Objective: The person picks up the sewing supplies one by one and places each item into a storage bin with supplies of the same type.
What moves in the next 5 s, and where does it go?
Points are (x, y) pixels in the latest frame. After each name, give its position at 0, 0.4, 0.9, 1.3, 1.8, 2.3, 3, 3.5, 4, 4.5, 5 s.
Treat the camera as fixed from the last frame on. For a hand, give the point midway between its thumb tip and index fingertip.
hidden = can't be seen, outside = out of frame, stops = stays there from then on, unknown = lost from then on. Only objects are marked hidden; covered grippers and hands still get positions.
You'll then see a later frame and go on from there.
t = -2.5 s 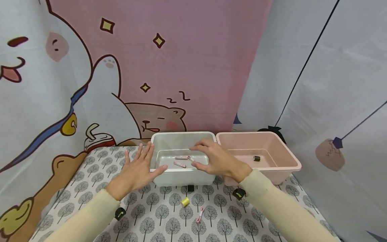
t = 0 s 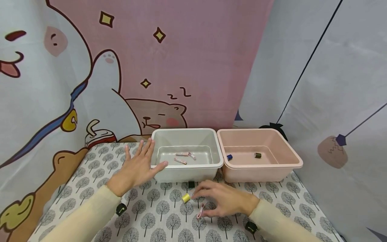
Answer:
pink safety pin: (201, 211) (201, 211) (199, 211) (199, 210) (198, 204) (198, 199) (197, 192) (196, 182) (195, 170) (192, 156) (190, 145)
right hand: (200, 208) (201, 212) (203, 213) (204, 211) (204, 205) (204, 200) (203, 195) (203, 184) (203, 173) (200, 158) (197, 147)

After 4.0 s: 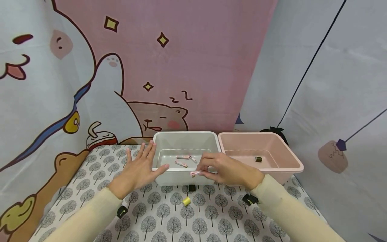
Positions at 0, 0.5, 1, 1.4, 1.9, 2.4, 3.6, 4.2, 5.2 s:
pink safety pin: (196, 173) (194, 159) (192, 148) (195, 142) (200, 136) (203, 134) (203, 165) stops
right hand: (204, 176) (201, 161) (198, 150) (200, 143) (205, 138) (209, 135) (208, 136) (206, 144) (204, 165)

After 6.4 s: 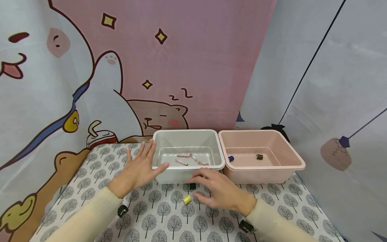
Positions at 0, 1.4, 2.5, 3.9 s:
right hand: (194, 190) (187, 204) (189, 204) (191, 200)

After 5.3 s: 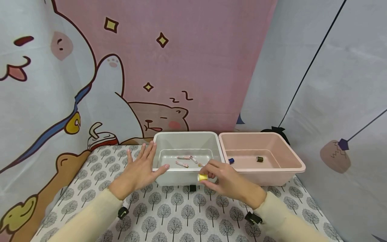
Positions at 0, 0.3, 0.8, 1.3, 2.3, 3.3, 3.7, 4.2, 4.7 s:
yellow thread spool: (203, 177) (209, 171) (218, 161) (230, 148) (240, 136) (231, 162) stops
right hand: (206, 181) (211, 174) (221, 164) (234, 150) (241, 138) (239, 138) (237, 145) (229, 157) (220, 173)

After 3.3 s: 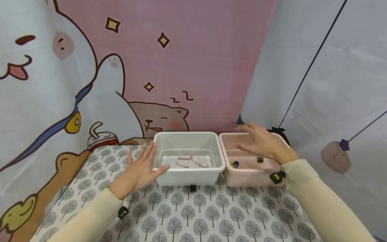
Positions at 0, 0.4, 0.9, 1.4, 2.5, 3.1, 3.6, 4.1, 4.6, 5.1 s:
right hand: (240, 138) (238, 145) (230, 158) (220, 173) (197, 195) (195, 197) (194, 196) (195, 198) (195, 198) (199, 192)

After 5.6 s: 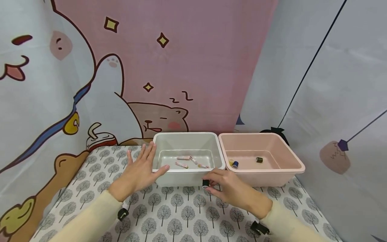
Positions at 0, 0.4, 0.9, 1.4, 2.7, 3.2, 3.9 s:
dark green thread spool: (206, 183) (215, 167) (227, 151) (236, 139) (230, 158) stops
right hand: (209, 185) (217, 170) (230, 152) (239, 140) (237, 133) (238, 135) unknown

